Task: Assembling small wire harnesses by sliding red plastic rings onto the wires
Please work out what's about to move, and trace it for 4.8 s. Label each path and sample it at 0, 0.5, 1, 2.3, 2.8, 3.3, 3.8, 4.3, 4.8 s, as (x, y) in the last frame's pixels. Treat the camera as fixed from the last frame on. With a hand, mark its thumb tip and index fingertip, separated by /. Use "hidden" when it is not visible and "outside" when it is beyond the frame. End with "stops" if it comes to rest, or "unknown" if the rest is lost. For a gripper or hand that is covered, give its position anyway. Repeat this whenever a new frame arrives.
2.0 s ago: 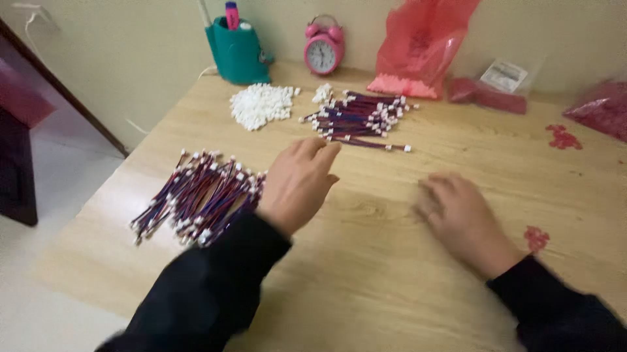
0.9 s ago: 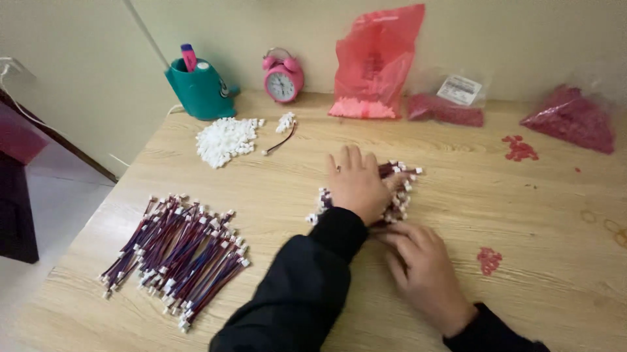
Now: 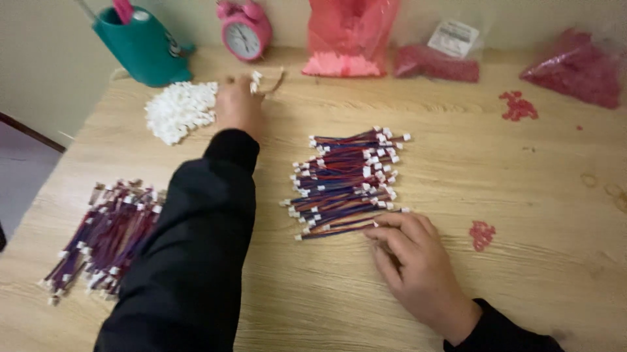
red and blue wire with white connectors: (338, 232) (338, 232) (343, 233) (368, 270) (367, 249) (397, 253) (401, 264) (379, 282) (371, 285)
left hand: (259, 96)/(251, 84) (339, 173)/(337, 150) (309, 240)/(305, 236) (337, 266)/(337, 259) (328, 250)/(335, 243) (344, 265)/(341, 244) (356, 277)/(354, 256) stops
right hand: (374, 244)/(367, 234) (367, 252)/(365, 245) (513, 240)/(505, 228) (493, 232)/(497, 231) (461, 255)/(458, 247) (384, 290)/(378, 277) (377, 292)/(374, 285) (365, 299)/(360, 290) (361, 307)/(357, 299)

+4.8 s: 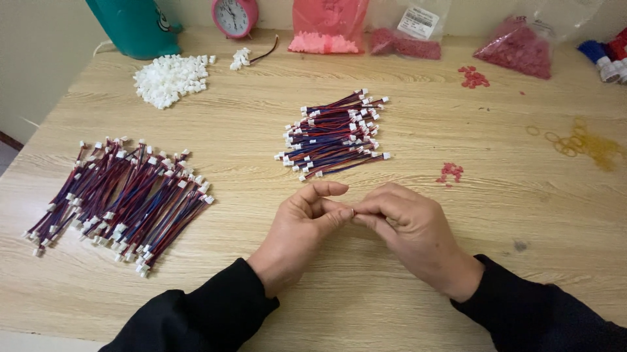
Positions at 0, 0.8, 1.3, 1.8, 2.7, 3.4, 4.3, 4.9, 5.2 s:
red and blue wire with white connectors: (361, 212) (380, 218) (377, 210) (386, 228) (385, 251) stops
red and blue wire with white connectors: hidden hidden hidden (351, 166) (353, 170) (348, 182) (365, 178) (363, 189) (382, 194)
left hand: (348, 210)/(344, 192) (348, 211)/(343, 186) (347, 211)/(344, 188) (349, 226)/(352, 203) (323, 177)/(325, 171) (323, 192)/(324, 182) (329, 186)/(331, 178) (347, 195)/(342, 179) (350, 195)/(345, 179)
right hand: (355, 218)/(351, 211) (354, 215)/(346, 212) (352, 210)/(346, 208) (358, 227)/(354, 231) (451, 182)/(447, 177) (441, 173)/(444, 179) (420, 188)/(420, 183) (370, 197)/(359, 185) (367, 198)/(356, 192)

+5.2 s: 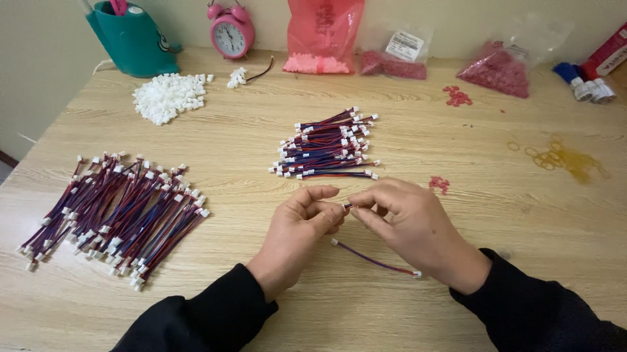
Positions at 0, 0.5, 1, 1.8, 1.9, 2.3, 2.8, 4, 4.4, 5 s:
red and blue wire with white connectors: (370, 206) (369, 209) (369, 213) (373, 220) (374, 221) (372, 218) (374, 218) (374, 213) (381, 216) (373, 214)
right hand: (356, 211)/(345, 205) (347, 214)/(341, 209) (352, 216)/(349, 213) (355, 221)/(346, 215) (356, 222)/(348, 216) (350, 225)/(345, 216) (352, 222)/(344, 216) (365, 210)/(360, 207) (354, 215)/(353, 213) (356, 218)/(350, 212)

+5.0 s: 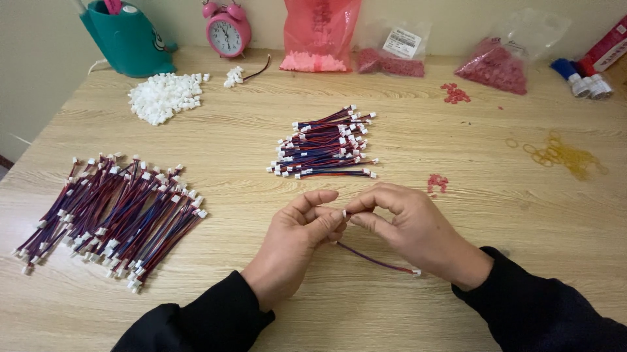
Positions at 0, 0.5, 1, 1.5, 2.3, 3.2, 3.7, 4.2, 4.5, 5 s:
red and blue wire with white connectors: (372, 213) (371, 210) (368, 208) (372, 211) (382, 217) (377, 223) (370, 234) (378, 241) stops
red and blue wire with white connectors: hidden hidden hidden hidden hidden hidden hidden (332, 174) (328, 179) (333, 189)
left hand: (340, 214)/(335, 197) (340, 213)/(335, 198) (334, 209)/(329, 197) (336, 210)/(332, 198) (341, 218)/(339, 201) (343, 222)/(345, 201) (302, 202)/(307, 186) (305, 183)/(296, 171) (295, 190)/(293, 187) (296, 200)/(303, 193)
right hand: (354, 217)/(349, 212) (360, 208)/(356, 207) (361, 214)/(351, 207) (355, 217)/(351, 211) (350, 220)/(349, 212) (352, 222)/(346, 224) (358, 226)/(351, 225) (451, 202)/(446, 194) (447, 201)/(438, 199) (432, 201)/(437, 204)

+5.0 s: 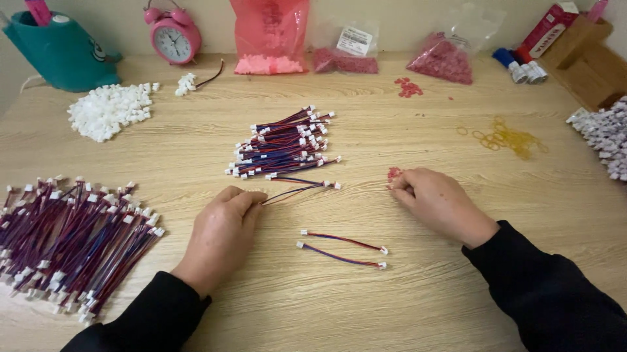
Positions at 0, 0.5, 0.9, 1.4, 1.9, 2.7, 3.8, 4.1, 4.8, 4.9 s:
red and blue wire with white connectors: (295, 192) (314, 192) (319, 194) (323, 187) (318, 203) (326, 213) (335, 221) (336, 222) (343, 232) (350, 232)
left hand: (258, 207)/(265, 199) (281, 203)/(288, 197) (285, 205)/(289, 196) (289, 203)/(293, 196) (302, 208)/(303, 204) (305, 216)/(302, 200) (305, 223)/(303, 198) (306, 223)/(306, 198) (312, 237)/(310, 204) (297, 222)/(297, 197)
right hand: (393, 193)/(398, 196) (394, 195)/(395, 194) (387, 189)/(382, 184) (324, 215)/(317, 211) (313, 210)/(311, 203) (307, 220)/(311, 217) (316, 222)/(309, 224) (316, 224)/(310, 225) (312, 238)/(314, 241) (331, 232)/(324, 227)

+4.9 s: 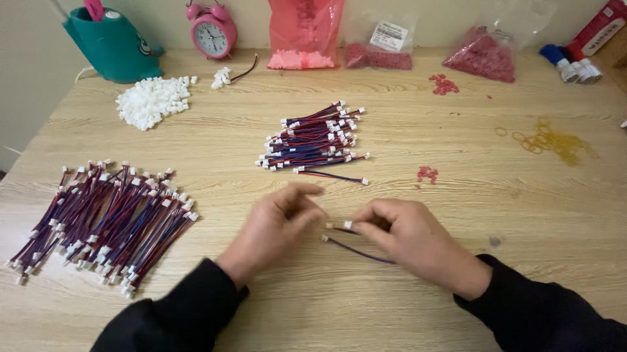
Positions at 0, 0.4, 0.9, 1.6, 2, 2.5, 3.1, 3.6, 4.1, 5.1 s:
red and blue wire with white connectors: (331, 176) (333, 178) (330, 187) (331, 188) (327, 184) (342, 191) (359, 211) (357, 212) (350, 200) (350, 193)
left hand: (323, 216)/(324, 191) (299, 178)/(308, 167) (299, 185)/(301, 174) (296, 189)/(298, 186) (293, 187)/(293, 183) (314, 196)/(320, 193) (354, 212)/(359, 208) (351, 217)/(354, 217) (333, 195)/(336, 199) (313, 198)/(317, 193)
right hand: (357, 228)/(350, 223) (448, 188)/(440, 181) (416, 186)/(419, 187) (415, 189)/(415, 188) (409, 190)/(400, 185) (388, 204)/(382, 194) (366, 212)/(367, 198) (358, 215)/(362, 209) (367, 213)/(364, 205) (360, 243)/(367, 238)

